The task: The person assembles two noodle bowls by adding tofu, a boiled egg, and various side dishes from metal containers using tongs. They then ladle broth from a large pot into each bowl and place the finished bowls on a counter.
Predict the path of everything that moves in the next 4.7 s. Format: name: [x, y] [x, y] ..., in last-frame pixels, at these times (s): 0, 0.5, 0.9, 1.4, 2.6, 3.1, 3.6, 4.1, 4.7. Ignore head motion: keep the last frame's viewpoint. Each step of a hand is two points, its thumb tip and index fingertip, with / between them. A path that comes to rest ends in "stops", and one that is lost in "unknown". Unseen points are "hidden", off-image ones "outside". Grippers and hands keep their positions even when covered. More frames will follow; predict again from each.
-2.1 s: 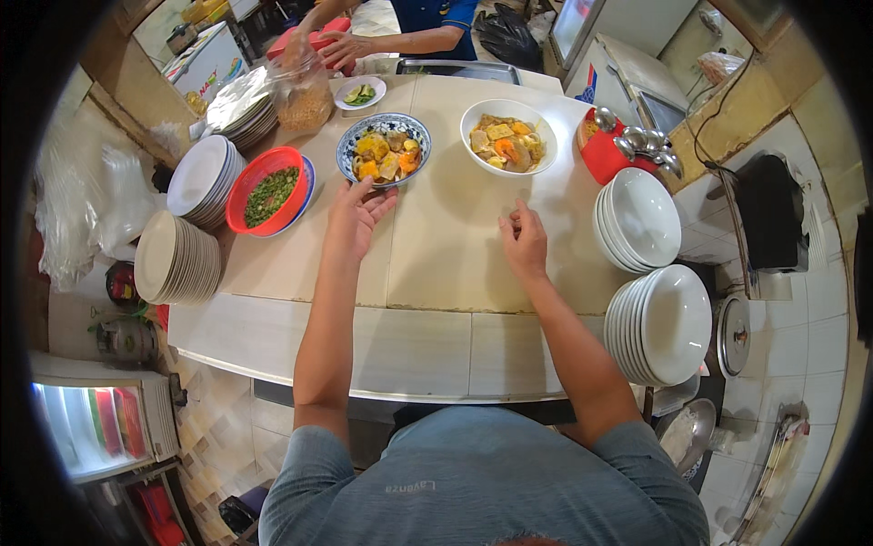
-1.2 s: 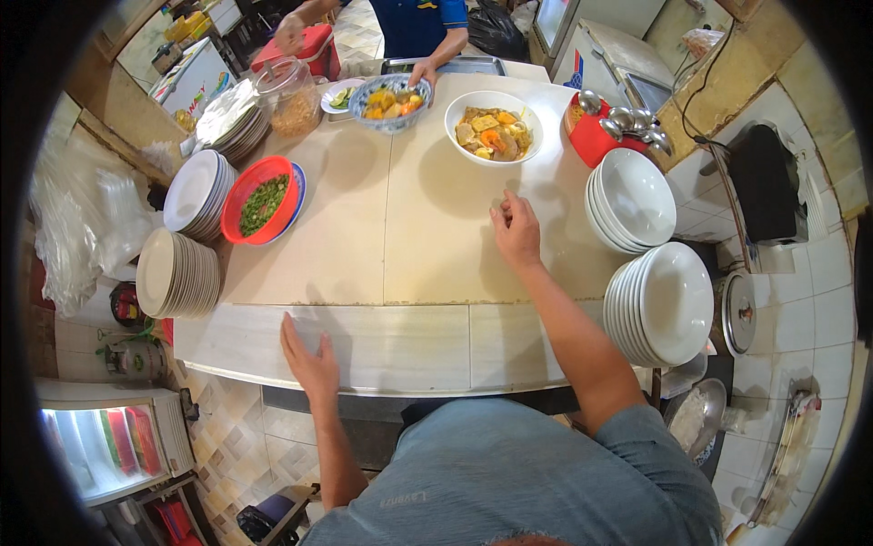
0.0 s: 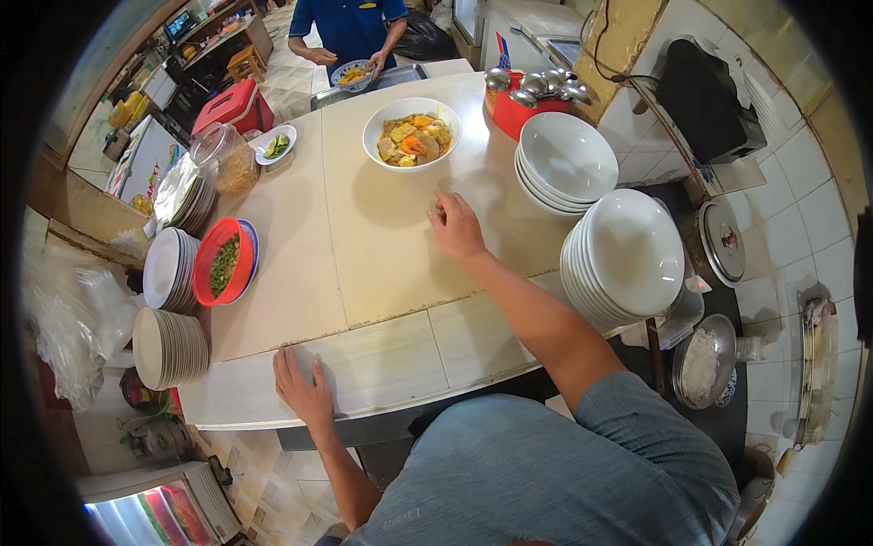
white noodle bowl: [412, 135] [412, 135] [412, 135] [412, 135] [412, 135] [409, 131] [412, 111] stops
right hand: [431, 214]/[437, 194] [439, 212]/[441, 192] [441, 212]/[443, 195] [441, 210]/[443, 193] [439, 212]/[441, 193] [428, 163]/[435, 157] [434, 141]/[430, 143] [467, 308]/[458, 292] unknown

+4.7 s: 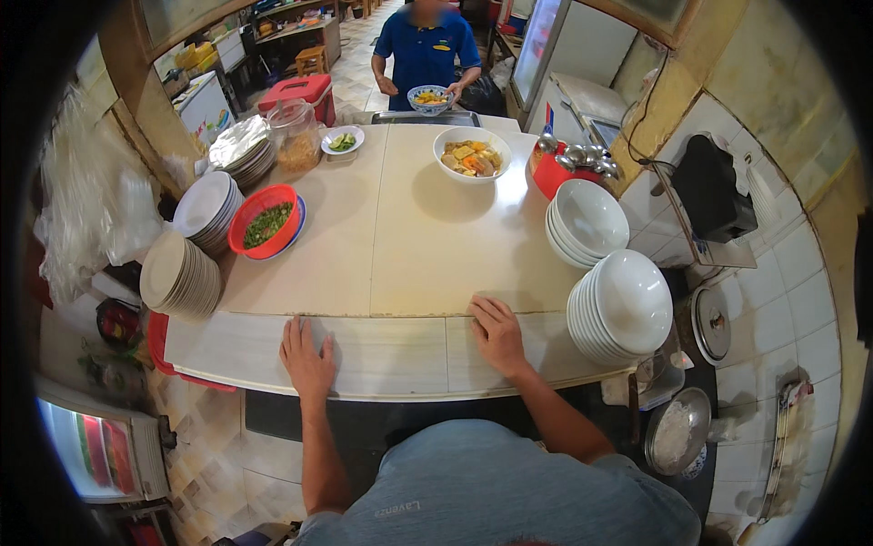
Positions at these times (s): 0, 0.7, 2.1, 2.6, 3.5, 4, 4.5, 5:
plastic container of tofu slices: hidden hidden hidden hidden outside outside outside [656, 539]

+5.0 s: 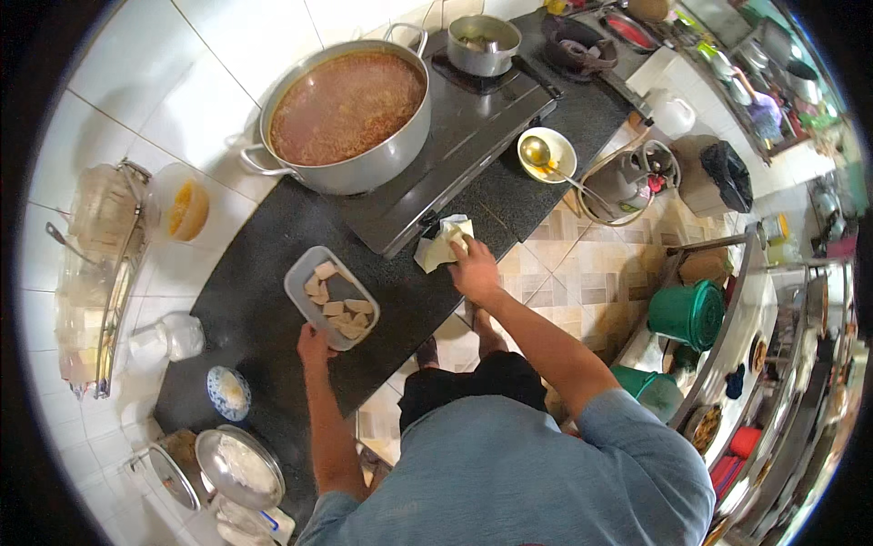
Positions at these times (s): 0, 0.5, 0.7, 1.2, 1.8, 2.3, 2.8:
white cleaning cloth: [442, 243] [447, 197] [482, 118] [449, 222] hidden hidden hidden
left hand: [324, 328]/[316, 320] [459, 313]/[447, 299] [472, 350]/[454, 342] [531, 435]/[531, 438] [558, 365]/[558, 364] [532, 493]/[531, 489] [500, 472]/[501, 467]
right hand: [454, 267]/[454, 248] [467, 198]/[457, 184] [488, 125]/[485, 115] [462, 220]/[446, 217] [432, 256]/[422, 250] [376, 445]/[381, 439] [374, 514]/[376, 510]

